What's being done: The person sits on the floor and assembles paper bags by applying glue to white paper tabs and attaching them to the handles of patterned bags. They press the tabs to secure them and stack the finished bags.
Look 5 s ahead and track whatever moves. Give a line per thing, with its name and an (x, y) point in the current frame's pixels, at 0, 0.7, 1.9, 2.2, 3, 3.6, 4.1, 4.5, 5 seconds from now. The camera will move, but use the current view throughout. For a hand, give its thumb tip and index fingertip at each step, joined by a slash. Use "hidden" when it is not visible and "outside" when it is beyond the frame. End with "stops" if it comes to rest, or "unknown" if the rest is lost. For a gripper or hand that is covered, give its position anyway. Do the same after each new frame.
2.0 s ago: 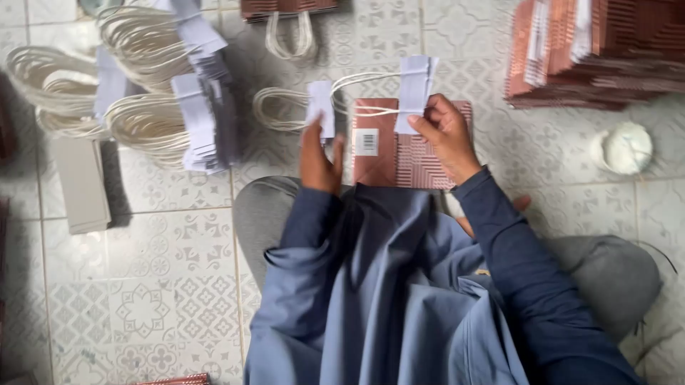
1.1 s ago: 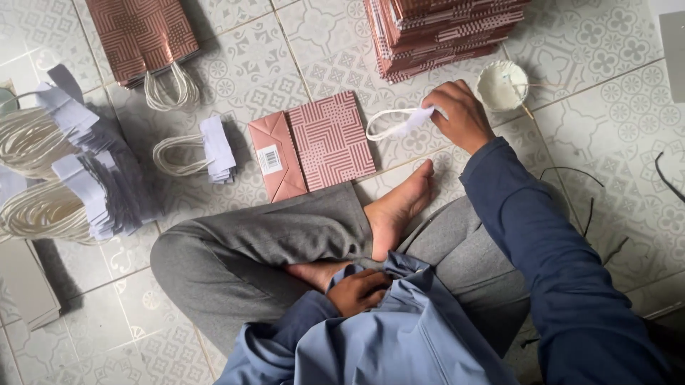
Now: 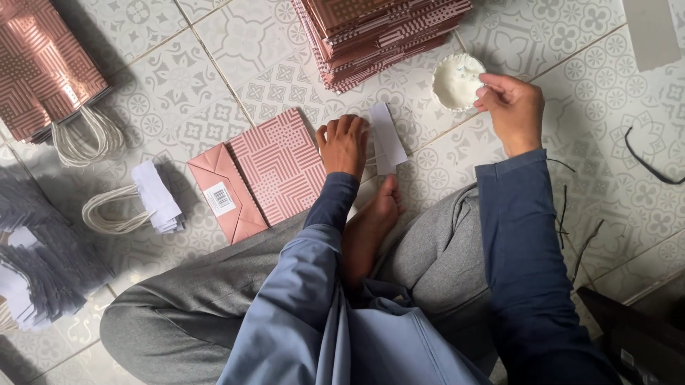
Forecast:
white cord handle with paper tab: (377, 139) (364, 142) (365, 140) (364, 140) (355, 136) (354, 137) (333, 125) (279, 86) (258, 80)
small glue brush: (477, 78) (467, 86) (347, 141) (359, 133) (381, 121) (387, 114) (433, 81) (470, 82) (471, 83)
left hand: (366, 133)/(361, 129) (376, 145)/(381, 142) (380, 140)/(383, 136) (380, 139)/(383, 134) (371, 135)/(375, 131) (369, 136)/(373, 131) (347, 130)/(349, 128) (285, 89)/(298, 88) (198, 103)/(220, 98)
right hand: (480, 92)/(480, 76) (483, 89)/(476, 80) (373, 135)/(363, 133) (387, 123)/(375, 120) (407, 124)/(390, 120) (417, 107)/(404, 106) (475, 80)/(464, 82) (498, 81)/(486, 72) (496, 84)/(484, 75)

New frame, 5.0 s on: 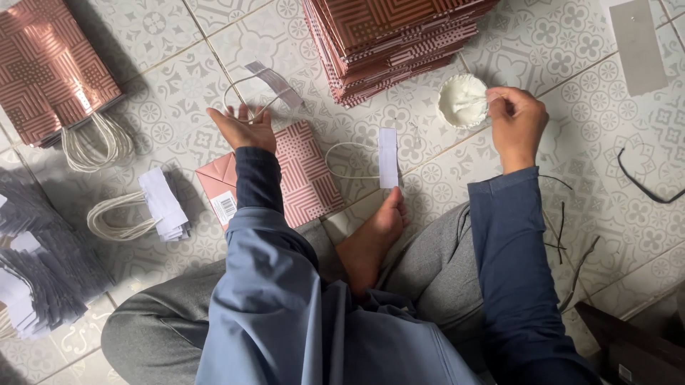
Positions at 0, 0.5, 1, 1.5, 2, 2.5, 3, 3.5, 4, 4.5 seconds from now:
small glue brush: (475, 101) (457, 111) (402, 126) (398, 157) (400, 164) (453, 103) (404, 175) (469, 115) (492, 108) (482, 110)
left hand: (208, 112)/(228, 108) (380, 183)/(374, 145) (377, 179)/(369, 146) stops
right hand: (499, 101)/(487, 93) (487, 103)/(482, 99) (414, 117)/(409, 114) (409, 142)/(402, 142) (409, 149)/(402, 149) (484, 100)/(475, 89) (413, 160)/(406, 158) (491, 117)/(488, 105) (496, 115)/(501, 92) (508, 130)/(498, 114)

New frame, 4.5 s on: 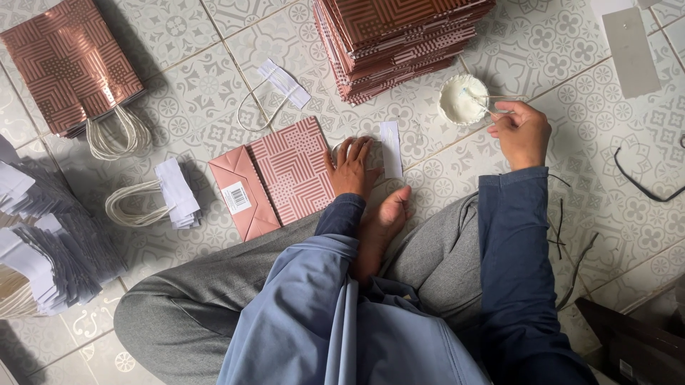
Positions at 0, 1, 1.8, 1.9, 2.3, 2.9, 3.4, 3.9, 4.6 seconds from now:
white cord handle with paper tab: (383, 151) (389, 137) (402, 108) (406, 107) (413, 104) (412, 107) (372, 157) (348, 151) (346, 163)
left hand: (378, 172)/(370, 141) (391, 151)/(376, 129) (345, 158)/(305, 132) (345, 156)/(310, 131) (341, 146)/(327, 132) (344, 163)/(302, 136) (323, 165)/(297, 142) (311, 171)/(298, 143) (320, 168)/(305, 142)
right hand: (505, 122)/(495, 108) (440, 121)/(431, 110) (422, 116)/(415, 102) (425, 113)/(419, 99) (429, 110)/(426, 96) (436, 106)/(433, 102) (385, 141)/(379, 134) (355, 134)/(350, 130) (346, 145)/(344, 145)

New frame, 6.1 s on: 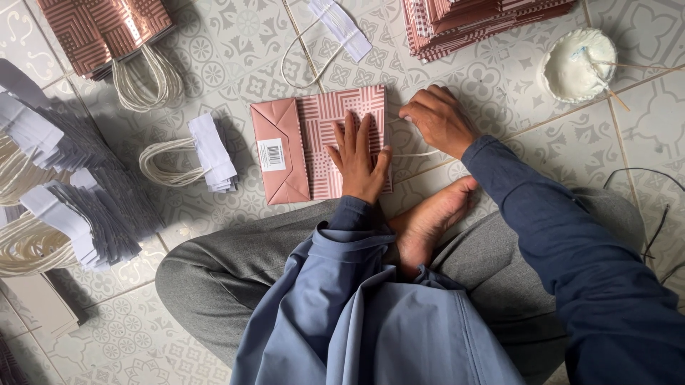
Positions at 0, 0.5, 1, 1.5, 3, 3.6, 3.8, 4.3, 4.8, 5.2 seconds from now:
copper patterned paper bag: (320, 145) (319, 144) (319, 144) (321, 143) (330, 144) (331, 144) (344, 149) (309, 111) stops
white cord handle with paper tab: (326, 41) (326, 41) (326, 41) (326, 41) (326, 41) (326, 41) (334, 41) (187, 10) (385, 77) (491, 110)
left hand: (388, 149)/(369, 116) (387, 147)/(370, 115) (389, 148)/(370, 116) (392, 137)/(378, 115) (393, 132)/(381, 99) (343, 119)/(324, 96) (308, 78)/(281, 74) (159, 17)/(165, 23) (333, 137)/(336, 134) (402, 161)/(393, 143)
right hand: (407, 113)/(404, 115) (406, 113)/(404, 116) (406, 114)/(404, 115) (407, 113)/(403, 116) (351, 125)/(349, 77) (367, 98)/(359, 89) (365, 109)/(356, 97) (353, 107)/(313, 85) (363, 129)/(355, 97) (463, 107)/(451, 97)

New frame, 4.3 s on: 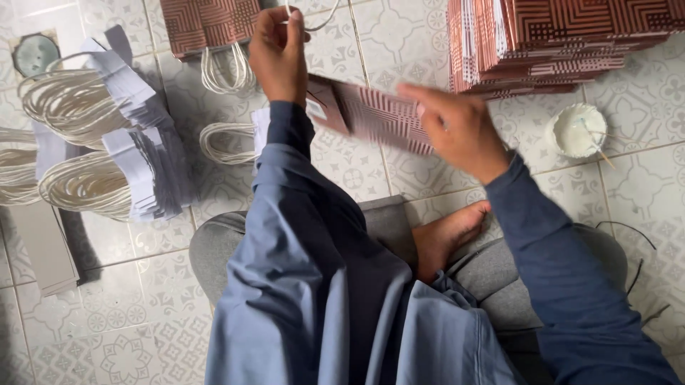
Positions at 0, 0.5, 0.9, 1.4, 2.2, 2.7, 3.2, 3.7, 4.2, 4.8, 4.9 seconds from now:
white cord handle with paper tab: (312, 15) (441, 100) (523, 139) (571, 138) (437, 144) (436, 149) (437, 153) (439, 154) (441, 153) stops
white cord handle with paper tab: (444, 165) (444, 165) (444, 165) (444, 165) (411, 133) (416, 137) (420, 145) (423, 149) (429, 154) stops
left hand: (295, 13)/(295, 19) (386, 139)/(387, 138) (435, 173)/(427, 159) (408, 152)/(417, 132) (388, 152)/(395, 126) (394, 153)/(400, 125) (400, 157)/(400, 130) (398, 161)/(396, 133) (402, 162)/(397, 134) (401, 168)/(399, 136) (401, 169)/(398, 137)
right hand: (424, 108)/(401, 84) (419, 133)/(415, 109) (502, 128)/(491, 121) (565, 143)/(569, 131) (456, 144)/(453, 137) (445, 142)/(442, 136) (446, 148)/(441, 142) stops

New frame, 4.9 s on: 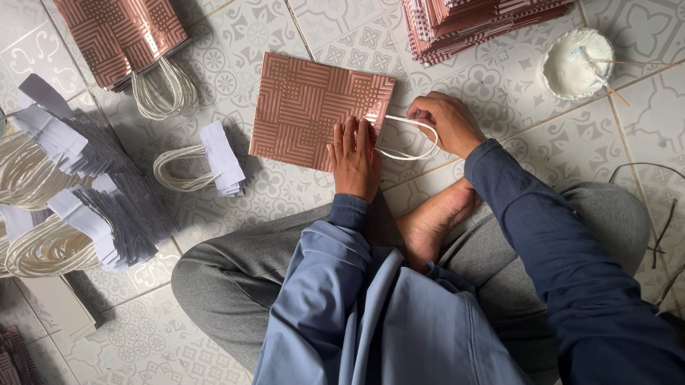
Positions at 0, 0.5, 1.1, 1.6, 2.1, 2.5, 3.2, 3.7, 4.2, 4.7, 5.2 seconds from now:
copper patterned paper bag: (320, 115) (322, 115) (321, 110) (319, 108) (319, 109) (315, 108) (309, 101) (305, 109) (313, 120) (304, 123) (194, 91)
white cord handle with paper tab: (405, 138) (407, 139) (406, 129) (397, 123) (389, 123) (389, 123) hidden hidden hidden hidden hidden
white cord handle with paper tab: (402, 136) (404, 137) (406, 134) (399, 128) (390, 122) (390, 122) hidden hidden hidden hidden hidden
left hand: (374, 154)/(363, 120) (348, 119)/(349, 94) (385, 96)/(376, 66) (384, 97)/(376, 67) (386, 98)/(377, 67) (387, 99)/(378, 68) (378, 109)/(372, 69) (387, 103)/(373, 69) (318, 169)/(290, 163) (347, 170)/(314, 155) (229, 138)/(206, 111)
right hand: (416, 122)/(410, 117) (417, 121)/(410, 116) (418, 115)/(410, 117) (426, 126)/(411, 118) (431, 106)/(413, 94) (382, 103)/(375, 73) (341, 123)/(341, 75) (347, 117)/(349, 71) (383, 63)/(381, 40) (379, 83)/(368, 76) (320, 60)/(318, 43)

